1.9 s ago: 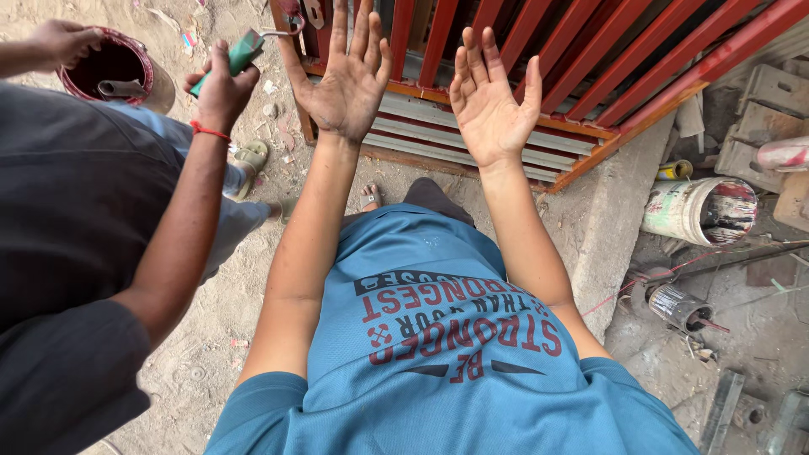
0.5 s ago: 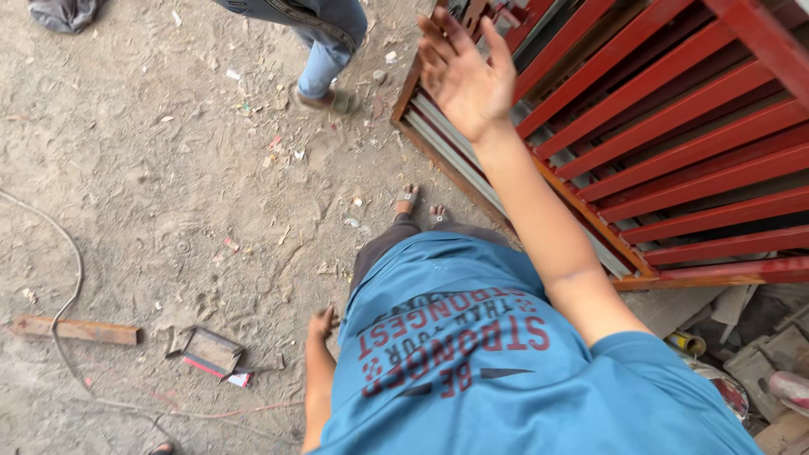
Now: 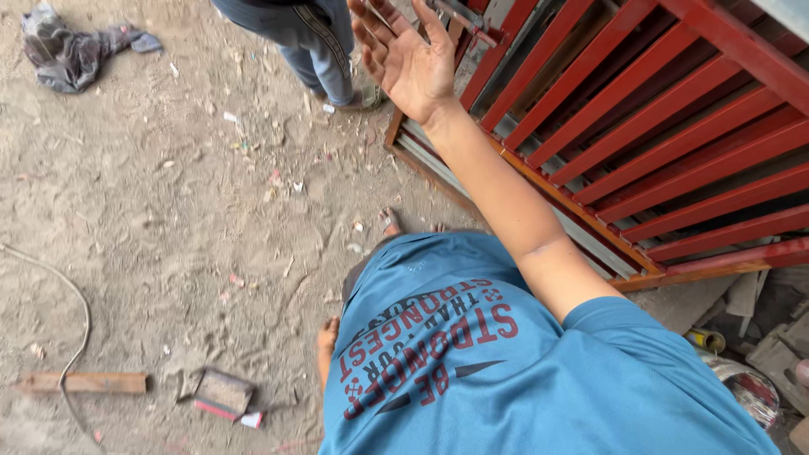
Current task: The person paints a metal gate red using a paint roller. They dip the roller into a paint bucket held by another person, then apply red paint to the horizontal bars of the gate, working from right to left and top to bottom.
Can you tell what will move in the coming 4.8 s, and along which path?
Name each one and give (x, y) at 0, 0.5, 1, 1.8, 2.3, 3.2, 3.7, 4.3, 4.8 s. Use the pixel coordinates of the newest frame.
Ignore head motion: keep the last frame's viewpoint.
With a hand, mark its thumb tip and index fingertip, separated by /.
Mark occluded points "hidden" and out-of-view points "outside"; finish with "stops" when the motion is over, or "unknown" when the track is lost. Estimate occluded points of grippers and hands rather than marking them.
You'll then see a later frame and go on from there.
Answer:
bucket of red paint: (291, 28) (291, 28) (291, 28) (291, 28) (291, 28) (362, 5) outside outside outside
left hand: (345, 304)/(339, 307) (237, 220)/(241, 213) (278, 111)/(313, 100) (480, 254)/(613, 265) outside (341, 4)/outside outside outside outside
right hand: (421, 5)/outside outside (416, 18)/(380, 16) outside outside (404, 9)/outside outside outside outside

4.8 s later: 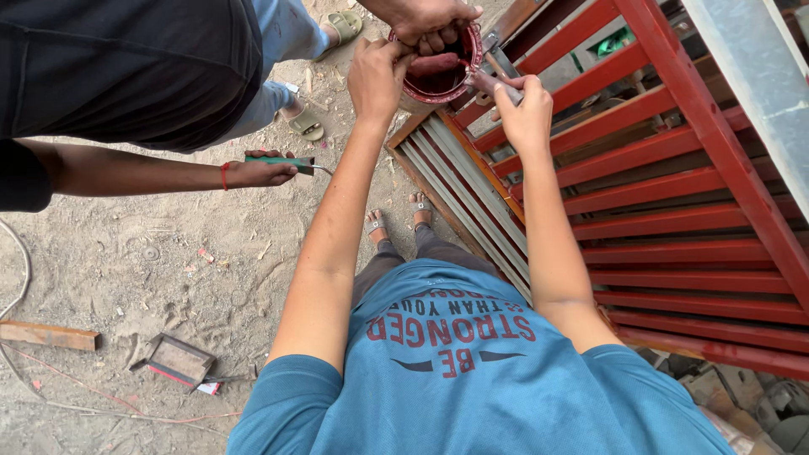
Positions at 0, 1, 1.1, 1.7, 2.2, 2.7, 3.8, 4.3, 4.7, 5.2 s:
small paint roller with pale paint-stained handle: (473, 76) (442, 49) (439, 54) (444, 60) (487, 68) (510, 52) (552, 53) (537, 59) (512, 51) (530, 58)
left hand: (412, 58)/(405, 53) (409, 46)/(399, 47) (408, 46)/(397, 47) (409, 56)/(399, 52) (420, 49)/(406, 51) (422, 47)/(407, 47) (422, 43)/(408, 43) (416, 42)/(402, 43) (416, 38)/(400, 38) (414, 37)/(398, 37)
right hand: (497, 86)/(507, 86) (436, 46)/(461, 38) (435, 55)/(455, 42) (445, 60)/(469, 54) (505, 84)/(511, 61) (524, 87)/(540, 73) (561, 87)/(576, 76) (549, 93)/(564, 83) (532, 94)/(548, 80) (544, 100)/(559, 88)

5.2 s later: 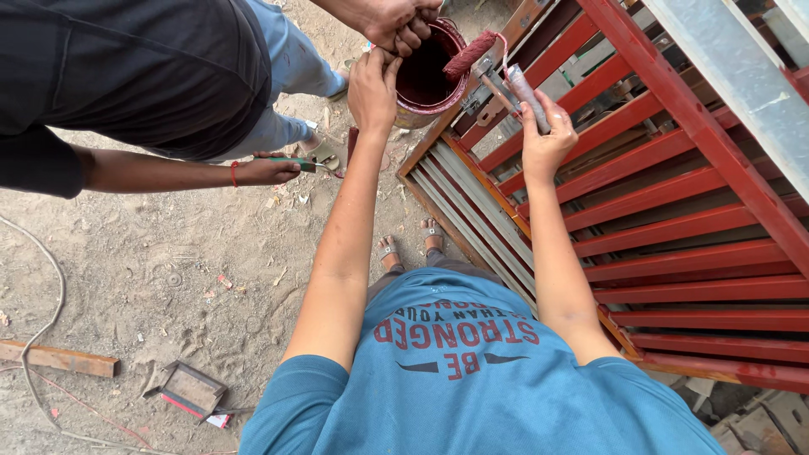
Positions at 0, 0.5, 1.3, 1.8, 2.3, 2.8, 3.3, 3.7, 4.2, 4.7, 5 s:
small paint roller with pale paint-stained handle: (506, 70) (505, 57) (487, 65) (484, 74) (491, 64) (499, 55) (496, 51) (498, 38) (478, 55) (502, 54) (481, 67)
left hand: (399, 58)/(386, 60) (399, 57)/(385, 58) (399, 53)/(384, 55) (398, 51)/(384, 54) (401, 50)/(387, 55) (395, 51)/(380, 58) (397, 51)/(383, 58) (396, 50)/(380, 57) (394, 52)/(379, 57) (392, 50)/(377, 55) (389, 46)/(374, 51)
right hand: (523, 105)/(536, 94) (523, 92)/(537, 76) (519, 98)/(521, 80) (521, 106)/(518, 88) (519, 99)/(528, 81) (520, 89)/(529, 71) (516, 88)/(526, 69) (515, 73)/(525, 55) (499, 86)/(502, 65) (527, 86)/(527, 68) (499, 93)/(511, 78)

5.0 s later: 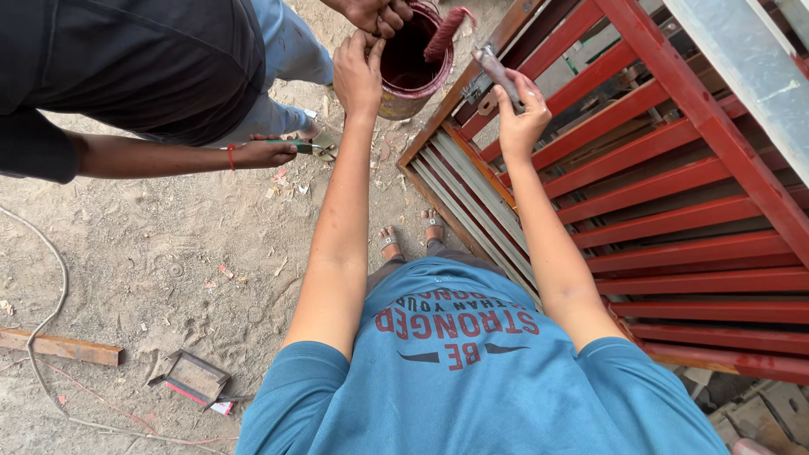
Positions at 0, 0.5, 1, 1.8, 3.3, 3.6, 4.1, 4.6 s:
small paint roller with pale paint-stained handle: (479, 53) (488, 39) (486, 31) (544, 57) (763, 343) (776, 403) outside outside
bucket of red paint: (411, 59) (413, 55) (408, 57) (388, 58) outside stops
left hand: (385, 31)/(369, 38) (387, 33)/(371, 38) (383, 34)/(366, 38) (376, 41)/(364, 29) (448, 145)/(455, 138) (441, 132)/(450, 125) (494, 168)/(500, 162) (578, 258)/(581, 250)
right hand: (498, 79)/(509, 64) (505, 62)/(517, 49) (502, 55)/(514, 41) (561, 84)/(569, 73) (714, 368)/(723, 353) (725, 416)/(737, 401) outside outside

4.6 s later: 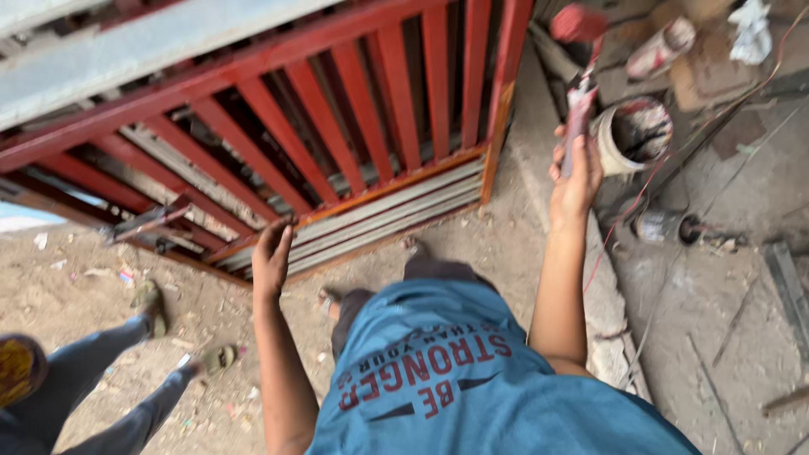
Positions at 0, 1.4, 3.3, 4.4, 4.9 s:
small paint roller with pale paint-stained handle: (583, 83) outside (657, 81) (741, 174) outside
left hand: (289, 230)/(291, 219) (374, 67)/(324, 30) outside outside outside
right hand: (581, 138)/(582, 116) (563, 45)/(557, 26) (655, 126)/(651, 113) (724, 218)/(729, 205) (695, 31)/(695, 14)

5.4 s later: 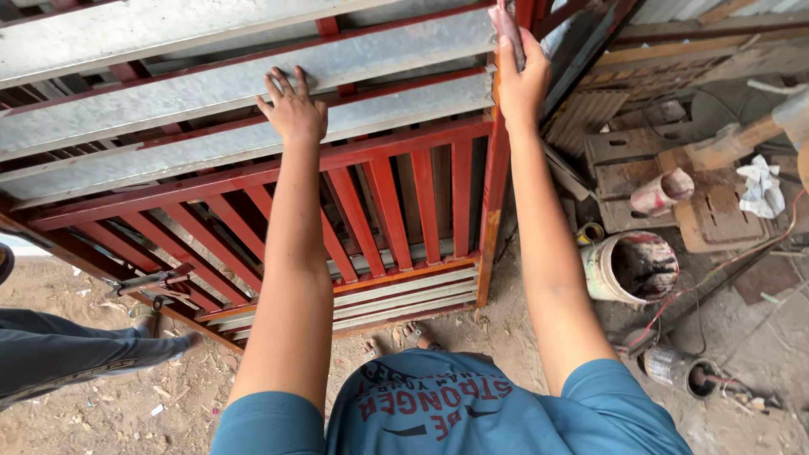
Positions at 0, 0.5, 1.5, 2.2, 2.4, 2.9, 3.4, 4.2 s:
small paint roller with pale paint-stained handle: (503, 13) (500, 2) outside outside outside (459, 5) outside outside
left hand: (319, 101)/(295, 60) (319, 96)/(296, 56) (318, 91)/(298, 54) (317, 93)/(299, 54) (316, 90)/(298, 52) (301, 93)/(285, 69) (282, 374)/(275, 389) (284, 372)/(279, 381)
right hand: (504, 36)/(509, 21) (500, 14)/outside (510, 1)/outside (499, 9)/(510, 1) (494, 15)/(503, 16) (463, 26)/(469, 13) (457, 21)/(469, 8) (453, 32)/(455, 11)

